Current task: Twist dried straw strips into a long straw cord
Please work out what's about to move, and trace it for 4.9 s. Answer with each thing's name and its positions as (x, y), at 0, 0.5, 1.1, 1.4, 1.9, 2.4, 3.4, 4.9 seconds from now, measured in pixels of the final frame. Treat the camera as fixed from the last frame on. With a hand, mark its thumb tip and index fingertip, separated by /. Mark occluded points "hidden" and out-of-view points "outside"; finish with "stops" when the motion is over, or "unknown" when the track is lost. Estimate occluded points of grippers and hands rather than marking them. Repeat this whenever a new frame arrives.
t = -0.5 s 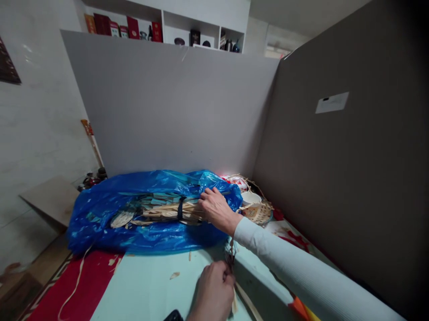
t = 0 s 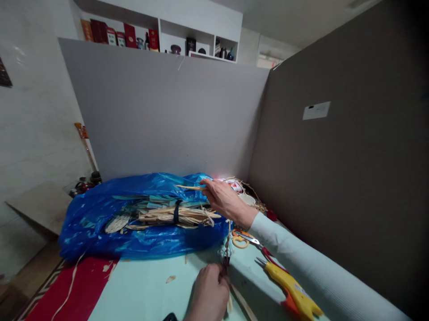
twisted straw cord: (228, 248) (226, 242) (232, 238) (234, 233) stops
dried straw strip: (193, 187) (234, 190) (254, 287) (248, 289) (248, 293) (249, 295) (248, 299) (248, 303)
left hand: (243, 275)/(250, 279) (247, 273)/(253, 277) (254, 271)/(244, 269) (257, 280)/(255, 279) (262, 282)/(257, 287) (262, 281)/(256, 289) (264, 278)/(259, 288) (259, 283)/(257, 295)
right hand: (224, 189)/(221, 188) (257, 189)/(253, 193) (270, 280)/(270, 284) (269, 282)/(267, 289) (267, 284)/(272, 297) (271, 287)/(272, 288) (264, 283)/(271, 293) (262, 283)/(269, 298)

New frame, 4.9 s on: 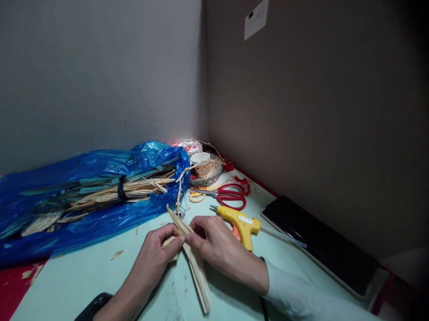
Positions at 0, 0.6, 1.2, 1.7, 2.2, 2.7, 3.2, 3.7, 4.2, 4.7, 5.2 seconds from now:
twisted straw cord: (178, 198) (179, 200) (178, 201) (175, 202) (176, 200) (178, 200) (177, 200) (176, 204) (176, 203) (173, 205) (175, 209)
dried straw strip: (192, 255) (192, 252) (192, 266) (202, 252) (216, 278) (213, 287) (227, 297) (202, 274) (201, 280) (199, 287) (232, 300)
split dried straw strip: hidden hidden (223, 180) (251, 211) stops
left hand: (205, 234)/(203, 244) (206, 234)/(204, 243) (207, 233)/(205, 239) (200, 228)/(203, 236) (197, 226)/(193, 228) (196, 225)/(200, 230) (198, 224)/(197, 238) (200, 228)/(198, 238) (201, 232)/(198, 241) (203, 231)/(203, 233) (200, 232)/(195, 228)
right hand: (207, 233)/(214, 242) (207, 223)/(212, 232) (247, 184)/(244, 178) (210, 208)/(209, 216) (206, 233)/(206, 237) (205, 231)/(206, 242) (204, 235)/(207, 244) (211, 229)/(209, 239) (206, 265)/(196, 270) (197, 230)/(201, 232) (209, 240)/(210, 253)

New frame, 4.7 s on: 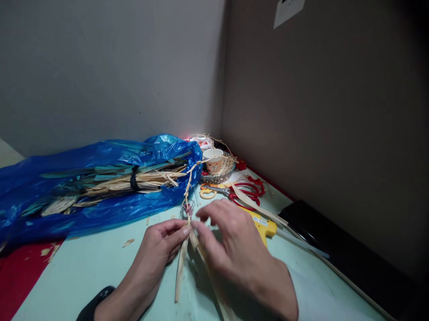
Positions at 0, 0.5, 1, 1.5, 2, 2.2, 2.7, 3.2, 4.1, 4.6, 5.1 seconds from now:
dried straw strip: (213, 284) (245, 302) (239, 302) (235, 299) (240, 294) (234, 296) (243, 293) (242, 302) (195, 303) (166, 303) (178, 305)
left hand: (216, 226)/(214, 228) (212, 228)/(207, 223) (211, 233)/(212, 237) (208, 234)/(210, 248) (215, 251)/(218, 254) (217, 249)/(218, 247) (219, 230)/(214, 235) (216, 227)/(210, 240) (214, 230)/(213, 234) (216, 232)/(216, 230) (213, 233)/(206, 228)
right hand: (211, 225)/(214, 228) (220, 237)/(222, 250) (217, 228)/(222, 243) (212, 229)/(211, 250) (213, 231)/(217, 248) (213, 230)/(214, 246) (215, 229)/(217, 249) (217, 230)/(220, 251) (217, 253)/(210, 248) (214, 224)/(215, 244) (214, 232)/(215, 247)

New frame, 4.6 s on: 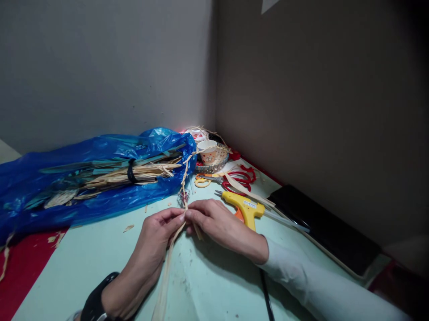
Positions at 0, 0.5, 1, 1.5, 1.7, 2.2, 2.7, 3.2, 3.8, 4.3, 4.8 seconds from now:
dried straw strip: (166, 271) (178, 274) (183, 306) (182, 265) (166, 272) (169, 275) (168, 276) (167, 268) (165, 276) stops
split dried straw strip: (255, 196) (255, 196) (255, 196) (255, 196) (255, 196) (255, 196) (241, 181) (230, 169) (233, 227) (223, 231) (228, 264)
left hand: (210, 214)/(210, 213) (208, 215)/(202, 212) (213, 235)/(217, 240) (214, 212)/(211, 215) (217, 215)/(212, 221) (212, 213)/(208, 224) (208, 210)/(205, 228) (209, 209)/(207, 223) (210, 210)/(207, 224) (209, 216)/(208, 224) (212, 215)/(211, 218)
right hand: (209, 207)/(210, 224) (209, 214)/(210, 227) (210, 217)/(209, 225) (211, 213)/(209, 220) (212, 214)/(208, 224) (214, 214)/(216, 228) (249, 172)/(249, 173) (256, 176)/(257, 181) (211, 207)/(220, 214) (205, 214)/(215, 217) (205, 216)/(218, 219)

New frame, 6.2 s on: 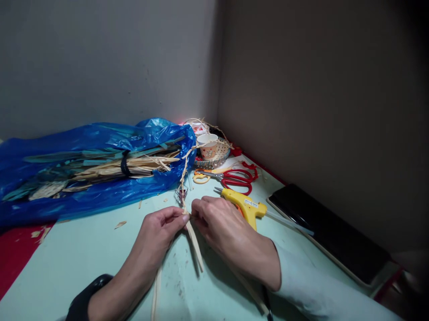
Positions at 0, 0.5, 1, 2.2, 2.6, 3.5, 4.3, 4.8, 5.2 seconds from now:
dried straw strip: (156, 291) (161, 287) (160, 294) (153, 282) (154, 289) hidden (169, 261) (157, 278) (152, 294)
split dried straw strip: (245, 284) hidden hidden (168, 265) (176, 269) (180, 270) (199, 264) (212, 273) (216, 281)
left hand: (212, 214)/(209, 221) (210, 214)/(209, 218) (208, 219)/(207, 225) (204, 209)/(209, 216) (207, 212)/(197, 205) (205, 219)/(206, 228) (204, 215)/(203, 220) (209, 215)/(202, 209) (210, 214)/(202, 215)
right hand: (217, 216)/(218, 223) (222, 219)/(217, 218) (212, 223)/(210, 226) (210, 206)/(206, 213) (205, 213)/(214, 228) (211, 219)/(213, 234) (206, 212)/(208, 231) (208, 219)/(204, 236) (218, 225)/(215, 237)

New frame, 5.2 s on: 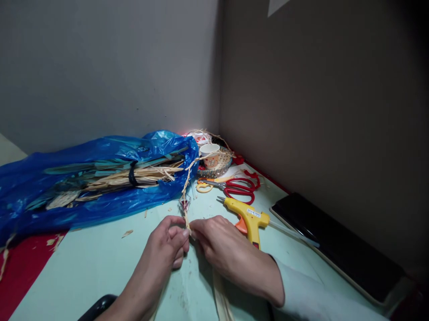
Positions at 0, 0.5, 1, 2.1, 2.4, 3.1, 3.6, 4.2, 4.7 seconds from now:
twisted straw cord: (184, 193) (183, 196) (181, 198) (179, 201) (179, 198) (181, 197) (181, 201) stops
dried straw strip: (158, 303) (150, 313) hidden hidden hidden hidden hidden hidden hidden
split dried straw strip: (220, 292) hidden hidden (236, 288) (235, 291) (227, 284) (218, 289) (195, 294) (174, 298)
left hand: (213, 224)/(206, 225) (210, 230)/(202, 242) unknown
right hand: (221, 235)/(218, 247) (213, 247)/(209, 252) (202, 245)/(203, 243) (211, 228)/(212, 243) (206, 235)/(214, 249) (211, 233)/(209, 246) (213, 233)/(214, 243) (213, 277)/(203, 267) (209, 233)/(213, 250)

